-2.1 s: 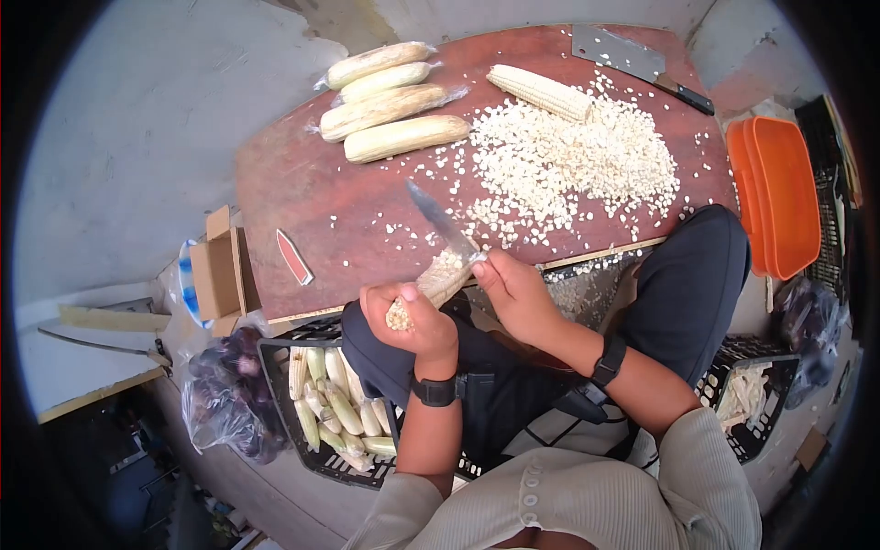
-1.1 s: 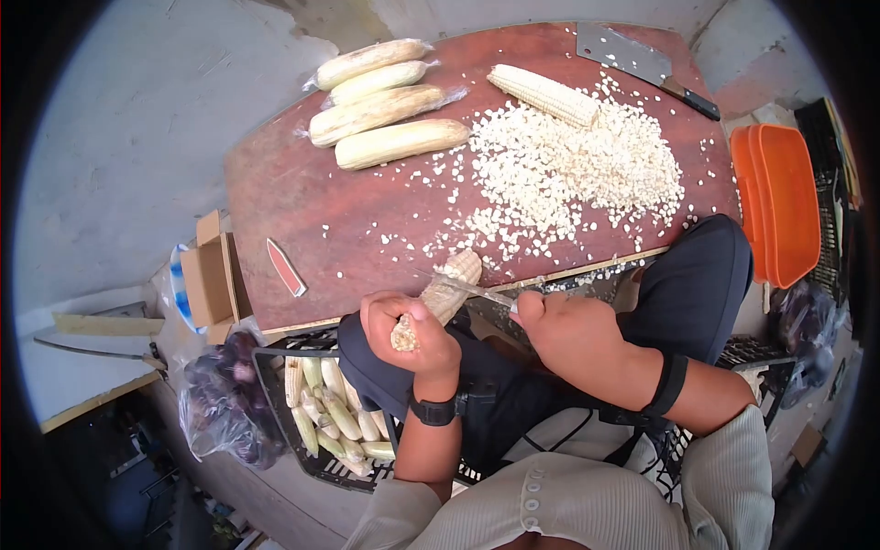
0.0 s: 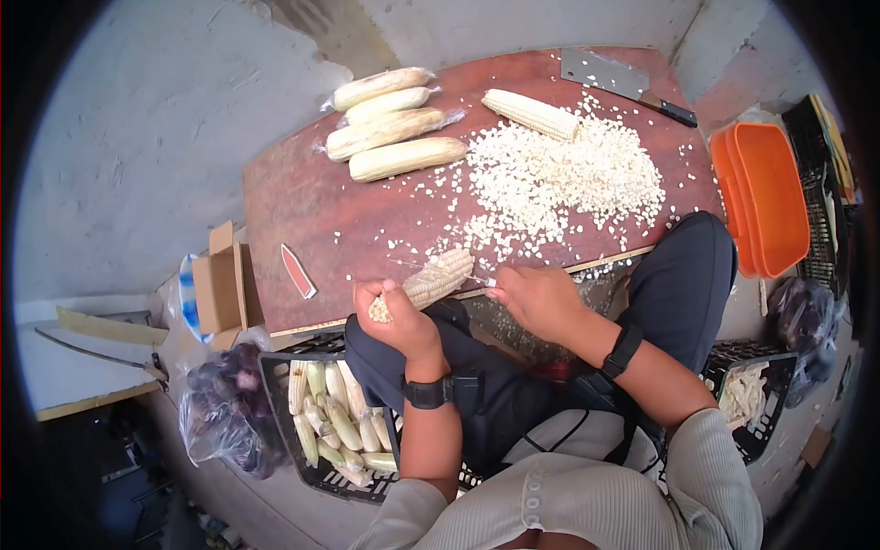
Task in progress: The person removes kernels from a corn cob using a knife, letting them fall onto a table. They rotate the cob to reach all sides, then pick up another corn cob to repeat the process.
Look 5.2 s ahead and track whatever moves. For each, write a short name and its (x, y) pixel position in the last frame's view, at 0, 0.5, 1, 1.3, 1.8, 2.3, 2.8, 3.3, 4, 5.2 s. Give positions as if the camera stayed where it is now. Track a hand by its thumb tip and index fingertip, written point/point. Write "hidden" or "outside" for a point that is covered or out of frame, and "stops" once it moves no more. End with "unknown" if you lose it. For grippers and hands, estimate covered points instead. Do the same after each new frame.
partly stripped white corn cob: (426, 285) (420, 278) (427, 268) (440, 270) (447, 294) (456, 294) (465, 284) (458, 289) (433, 289) (448, 301)
small kitchen knife: (469, 279) (459, 275) (445, 269) (453, 262) (456, 247) (504, 297) (495, 284) (468, 250) (481, 281) (470, 264)
left hand: (390, 283)/(392, 295) (379, 280)/(384, 288) (401, 263)/(400, 284) (424, 267)/(415, 283) (422, 291)/(418, 305) (432, 293)/(425, 305) (463, 286)/(451, 298) (443, 289)/(436, 299) (385, 280)/(392, 292) (415, 296)/(412, 308)
right hand: (494, 292)/(513, 288) (488, 285)/(506, 273) (480, 277)/(488, 272) (474, 280)/(493, 275) (468, 270)/(480, 279) (541, 323)/(546, 315) (528, 310)/(533, 305) (488, 268)/(500, 271) (503, 295)/(522, 285) (482, 283)/(496, 294)

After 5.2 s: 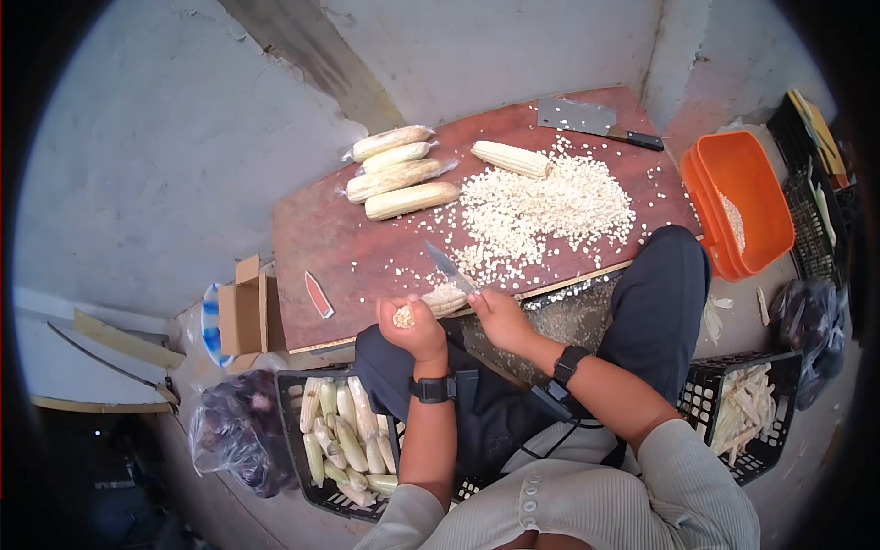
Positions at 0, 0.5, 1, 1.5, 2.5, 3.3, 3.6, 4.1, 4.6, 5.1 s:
partly stripped white corn cob: (437, 302) (434, 303) (426, 295) (425, 288) (439, 298) (439, 292) (437, 289) (431, 301) (428, 304) (433, 295)
small kitchen knife: (459, 280) (466, 276) (486, 292) (470, 284) (466, 273) (479, 292) (455, 279) (471, 258) (482, 296) (475, 301)
left hand: (411, 297)/(409, 308) (402, 301)/(400, 309) (391, 290)/(392, 301) (390, 286)/(389, 296) (407, 295)/(405, 305) (419, 293)/(413, 302) (416, 288)/(411, 298) (400, 298)/(398, 307) (407, 302)/(403, 311) (434, 303)/(426, 307)
right hand: (469, 295)/(483, 307) (482, 295)/(498, 295) (506, 302)/(522, 293) (490, 291)/(507, 287) (472, 289)/(484, 303) (502, 307)/(511, 304) (482, 291)/(486, 289) (480, 273)/(490, 292) (501, 307)/(514, 297) (490, 320)/(506, 315)

